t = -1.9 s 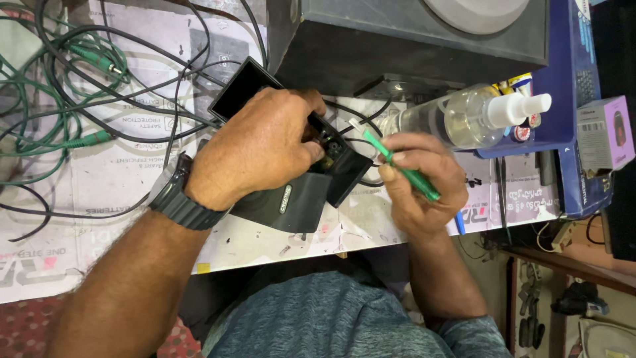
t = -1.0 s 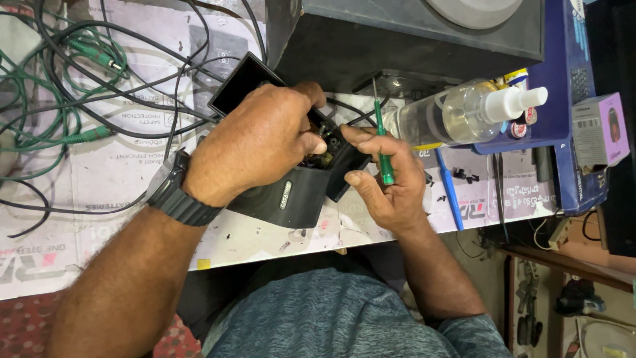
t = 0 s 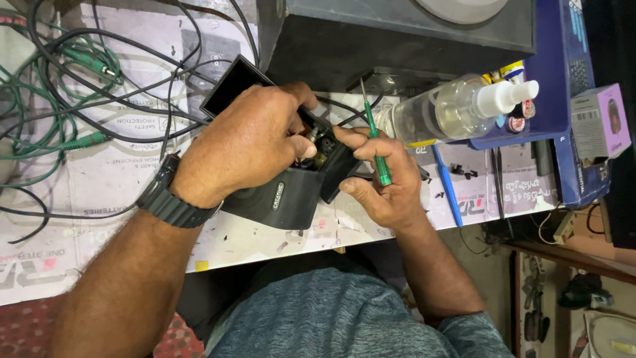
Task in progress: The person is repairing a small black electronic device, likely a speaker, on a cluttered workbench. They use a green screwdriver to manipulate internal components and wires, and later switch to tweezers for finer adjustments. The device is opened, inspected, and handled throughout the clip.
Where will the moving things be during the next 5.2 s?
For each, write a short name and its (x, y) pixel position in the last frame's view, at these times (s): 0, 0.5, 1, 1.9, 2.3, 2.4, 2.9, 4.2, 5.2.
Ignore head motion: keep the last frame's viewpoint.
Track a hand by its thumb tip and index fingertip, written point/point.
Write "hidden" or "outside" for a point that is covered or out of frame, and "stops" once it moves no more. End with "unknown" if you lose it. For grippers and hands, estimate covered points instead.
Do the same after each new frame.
green screwdriver: (375, 138) (378, 135) (375, 134) (364, 149) (363, 161) (363, 168) (360, 187) (372, 139) (370, 135)
black Creative speaker front panel: (254, 190) (254, 190) (254, 190) (249, 184) (242, 175) (236, 173) stops
left hand: (311, 148)/(310, 113) (314, 145)/(305, 127) (313, 146)/(311, 109) (308, 149)/(310, 120) (295, 157)/(303, 120) (288, 160)/(295, 128) (297, 164)/(288, 146) (306, 136)/(283, 81) (309, 136)/(281, 112)
right hand: (340, 183)/(360, 152) (344, 177)/(362, 147) (342, 178)/(363, 152) (311, 208)/(350, 162) (294, 212)/(350, 174) (292, 208)/(350, 180) (290, 205)/(347, 198) (334, 185)/(360, 144) (339, 176)/(361, 141)

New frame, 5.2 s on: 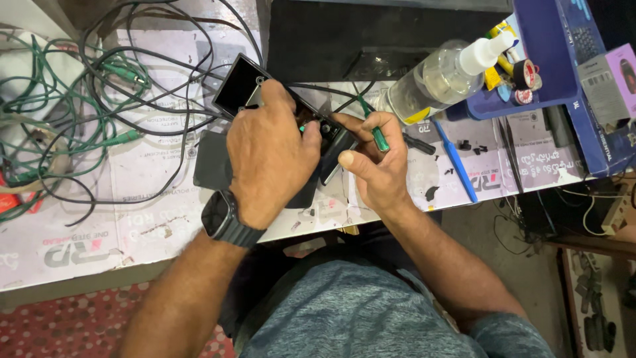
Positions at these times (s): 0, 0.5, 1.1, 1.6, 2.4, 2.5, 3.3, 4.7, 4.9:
green screwdriver: (371, 118) (370, 120) (369, 122) (371, 123) (375, 126) (376, 124) (371, 150) (367, 173) (374, 152)
left hand: (314, 125)/(286, 106) (312, 121)/(280, 104) (311, 122)/(276, 101) (309, 118)/(279, 97) (314, 122)/(293, 104) (314, 124)/(292, 110) (298, 146)/(298, 117) (302, 151)/(294, 144) (300, 148)/(301, 123)
right hand: (346, 159)/(364, 126) (344, 159)/(362, 126) (341, 158)/(359, 127) (341, 161)/(361, 130) (338, 167)/(361, 137) (337, 167)/(360, 134) (311, 192)/(362, 156) (310, 206)/(348, 190) (316, 198)/(364, 159)

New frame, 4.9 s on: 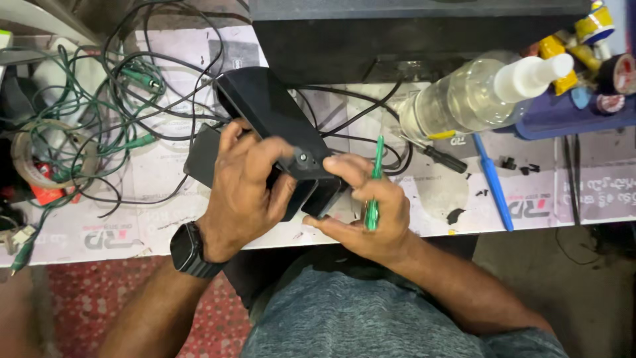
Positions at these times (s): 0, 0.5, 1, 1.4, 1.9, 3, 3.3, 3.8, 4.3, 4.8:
green screwdriver: (376, 179) (386, 152) (390, 143) (391, 143) (390, 143) (428, 181) (396, 156) (380, 159) (360, 196) (358, 191)
black speaker housing: (280, 133) (283, 137) (301, 139) (303, 132) stops
black Creative speaker front panel: (244, 171) (256, 189) (266, 193) (266, 193) (266, 193) (267, 192) stops
small brown circuit board: hidden (294, 158) (294, 158) (294, 158) (287, 157) (296, 159) (302, 158) (300, 156) (302, 156) (307, 154)
left hand: (293, 170)/(289, 149) (281, 164)/(278, 114) (287, 128)/(305, 119) (284, 140)/(302, 133) (291, 159)/(307, 138) (294, 164)/(306, 137) (295, 165)/(306, 137) (295, 165)/(308, 136) (295, 165)/(309, 140) (296, 162)/(308, 143)
right hand: (310, 221)/(359, 191) (333, 205)/(373, 166) (360, 186)/(382, 150) (370, 182)/(390, 149) (374, 175)/(388, 145) (429, 203)/(421, 165) (392, 156)/(393, 144) (376, 158)/(377, 150) (348, 194)/(355, 188) (355, 194)/(354, 185)

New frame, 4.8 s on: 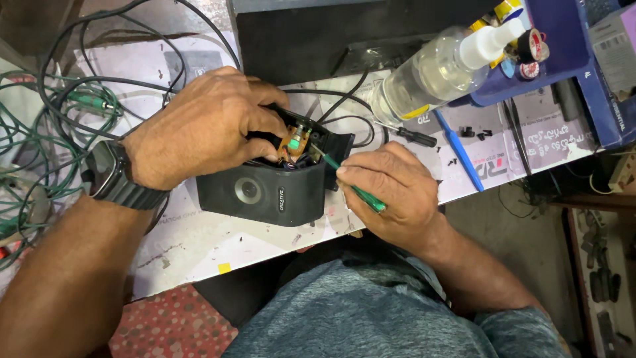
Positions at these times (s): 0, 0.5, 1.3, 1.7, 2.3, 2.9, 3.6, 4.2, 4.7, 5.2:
green screwdriver: (346, 176) (343, 174) (343, 174) (344, 173) (341, 169) (351, 163) stops
right hand: (341, 181)/(343, 169) (340, 178)/(341, 167) (340, 176)/(341, 169) (340, 176)/(342, 168) (336, 169)/(342, 164) (344, 161)/(354, 158) (342, 160)/(353, 158) stops

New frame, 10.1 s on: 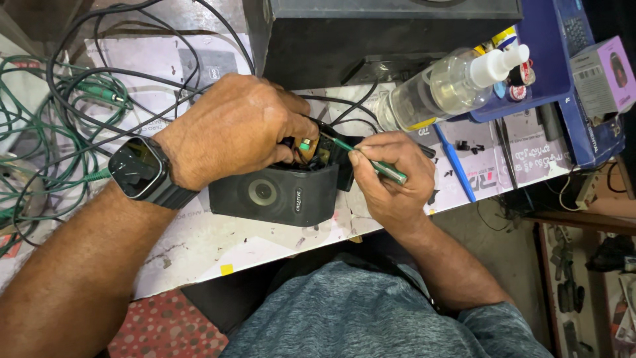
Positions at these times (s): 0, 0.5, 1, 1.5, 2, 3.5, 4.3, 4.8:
left hand: (296, 161)/(314, 137) (294, 161)/(310, 139) (297, 163)/(304, 147) (296, 162)/(306, 145) (294, 164)/(305, 145) (296, 163)/(302, 142) (295, 165)/(309, 142) (296, 163)/(310, 142)

